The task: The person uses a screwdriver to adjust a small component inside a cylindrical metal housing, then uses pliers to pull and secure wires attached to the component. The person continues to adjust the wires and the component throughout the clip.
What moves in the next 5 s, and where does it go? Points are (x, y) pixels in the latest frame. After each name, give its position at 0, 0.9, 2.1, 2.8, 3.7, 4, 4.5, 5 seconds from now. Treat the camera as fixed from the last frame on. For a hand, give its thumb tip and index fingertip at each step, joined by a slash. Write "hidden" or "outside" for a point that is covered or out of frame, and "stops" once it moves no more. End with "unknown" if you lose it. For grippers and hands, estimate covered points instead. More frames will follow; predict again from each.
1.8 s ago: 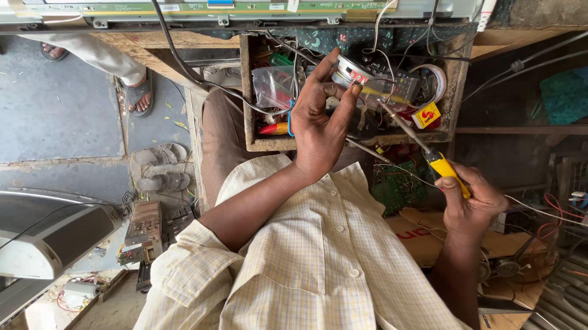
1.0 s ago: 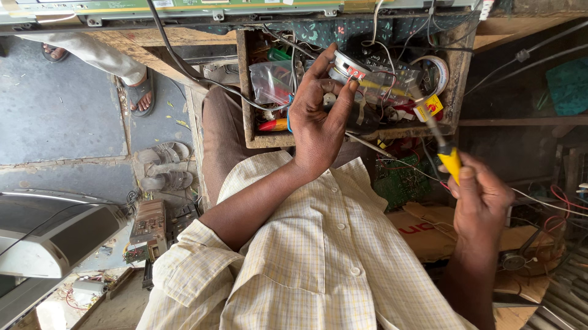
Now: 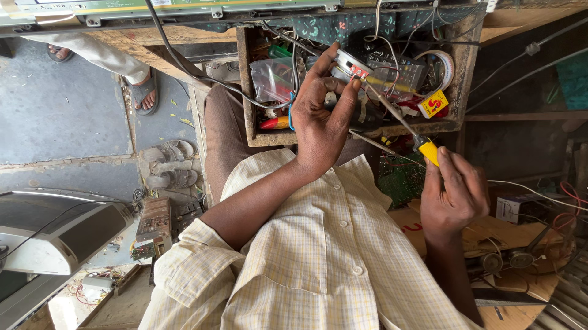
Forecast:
yellow-handled soldering iron: (422, 142) (421, 142) (411, 145) (417, 159) (412, 154) (404, 153) stops
small round silver speaker: (351, 66) (348, 66) (341, 72) (340, 76) stops
left hand: (356, 86)/(347, 94) (355, 86)/(347, 95) (346, 89)/(340, 100) (346, 93)/(338, 103) stops
right hand: (431, 155)/(443, 147) (433, 157)/(441, 150) (423, 160)/(431, 151) (413, 170)/(436, 153) (417, 166)/(426, 152) (411, 165)/(419, 151) stops

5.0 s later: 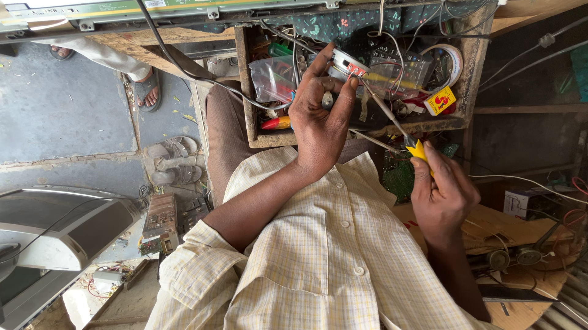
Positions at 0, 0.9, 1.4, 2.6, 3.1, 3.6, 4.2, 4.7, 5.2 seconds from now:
yellow-handled soldering iron: (412, 144) (406, 148) (405, 149) (474, 111) (421, 49) (415, 48) stops
left hand: (354, 84)/(344, 94) (351, 83)/(343, 96) (350, 85)/(341, 97) (352, 90)/(346, 99) (353, 95)/(348, 104) (354, 94)/(348, 101) (347, 94)/(345, 97) stops
right hand: (416, 157)/(428, 141) (406, 164)/(421, 149) (406, 165)/(421, 150) (429, 125)/(447, 110) (373, 94)/(400, 69) (370, 87)/(394, 70) stops

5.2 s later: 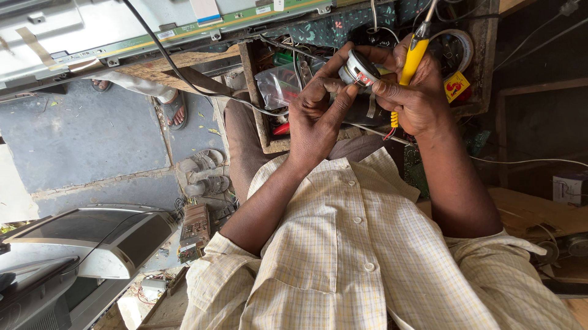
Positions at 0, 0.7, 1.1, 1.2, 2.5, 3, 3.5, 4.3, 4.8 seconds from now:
yellow-handled soldering iron: (421, 37) (422, 38) (424, 43) (434, 48) (426, 140) (421, 140) (420, 138) (419, 142) (418, 143)
left hand: (353, 91)/(351, 95) (352, 89)/(352, 95) (354, 89)/(353, 99) (356, 91)/(356, 100) (361, 91)/(352, 97) stops
right hand: (375, 84)/(398, 61) (377, 82)/(398, 62) (376, 80)/(399, 71) (395, 83)/(410, 63) (435, 154)/(433, 139) (432, 153)/(429, 138) (429, 152)/(427, 136) (427, 156)/(429, 140) (425, 157)/(427, 141)

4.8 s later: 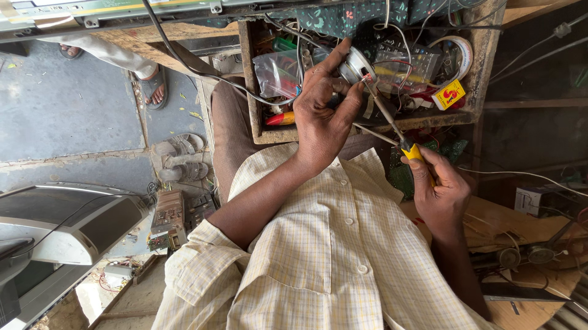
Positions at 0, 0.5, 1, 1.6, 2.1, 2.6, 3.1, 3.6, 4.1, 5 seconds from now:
yellow-handled soldering iron: (408, 146) (406, 145) (432, 141) outside hidden hidden hidden hidden hidden hidden
small round silver speaker: (356, 67) (355, 66) (352, 66) (342, 69) (340, 68) (346, 69) (356, 74) (395, 80) (427, 80) (441, 99)
dark cylindrical housing: (370, 109) (370, 109) (370, 109) (370, 109) (370, 109) (370, 109) (370, 109) (338, 97) (366, 90) (398, 110)
left hand: (363, 89)/(351, 99) (361, 88)/(348, 99) (357, 84)/(346, 97) (338, 88)/(335, 98) (335, 88)/(335, 92) (344, 85)/(340, 99) (351, 90)/(352, 90) (356, 113)/(347, 66) (386, 110)/(351, 52) (401, 130)/(397, 93)
right hand: (413, 160)/(417, 144) (412, 159)/(416, 144) (438, 154)/(439, 144) outside unknown

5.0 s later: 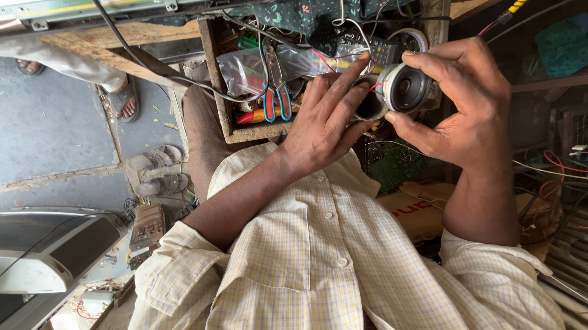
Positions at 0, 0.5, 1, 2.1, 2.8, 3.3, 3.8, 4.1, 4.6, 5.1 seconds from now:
small round silver speaker: (405, 89) (387, 98) (379, 102) (379, 111) (368, 125) (351, 131) (342, 130) (342, 132) (337, 130) (327, 136)
dark cylindrical housing: (367, 103) (360, 110) (358, 110) (363, 122) (349, 140) (328, 162) (324, 164) (323, 164) (321, 164) (314, 170)
left hand: (372, 123)/(365, 86) (375, 132)/(363, 72) (374, 130)/(362, 72) (374, 145)/(360, 70) (362, 156)/(354, 96) (343, 151)/(343, 117) (334, 146)/(337, 115) (334, 148)/(336, 118) (326, 147)/(330, 121) (320, 151)/(323, 127)
right hand: (388, 110)/(409, 56) (375, 123)/(391, 68) (371, 129)/(380, 76) (367, 134)/(378, 93) (369, 143)/(361, 114) (349, 151)/(345, 123) (347, 148)/(344, 128) (343, 147)/(344, 129) (332, 155)/(350, 123) (324, 153)/(340, 133)

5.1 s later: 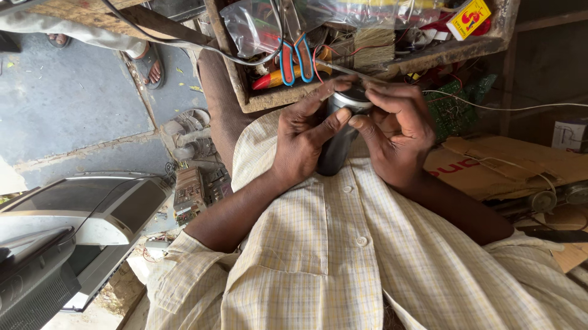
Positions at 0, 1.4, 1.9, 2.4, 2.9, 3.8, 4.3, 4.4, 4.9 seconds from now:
small round silver speaker: (353, 96) (353, 94) (358, 88) (363, 90) (354, 91) (376, 91) (392, 115) (383, 125) (351, 131)
dark cylindrical housing: (339, 136) (338, 135) (343, 130) (346, 132) (339, 132) (347, 127) (359, 124) (349, 133) (312, 158)
left hand: (345, 114)/(349, 85) (342, 109)/(348, 84) (340, 101)/(352, 74) (348, 104)/(355, 92) (333, 104)/(344, 83) (357, 111)/(356, 54) (359, 149)/(381, 72) (340, 155)/(365, 94) (331, 130)/(342, 87)
right hand: (350, 116)/(368, 92) (357, 121)/(369, 98) (368, 108)/(376, 86) (372, 110)/(375, 90) (351, 123)/(372, 90) (379, 129)/(360, 72) (395, 159)/(377, 97) (383, 166)/(365, 105) (362, 155)/(348, 104)

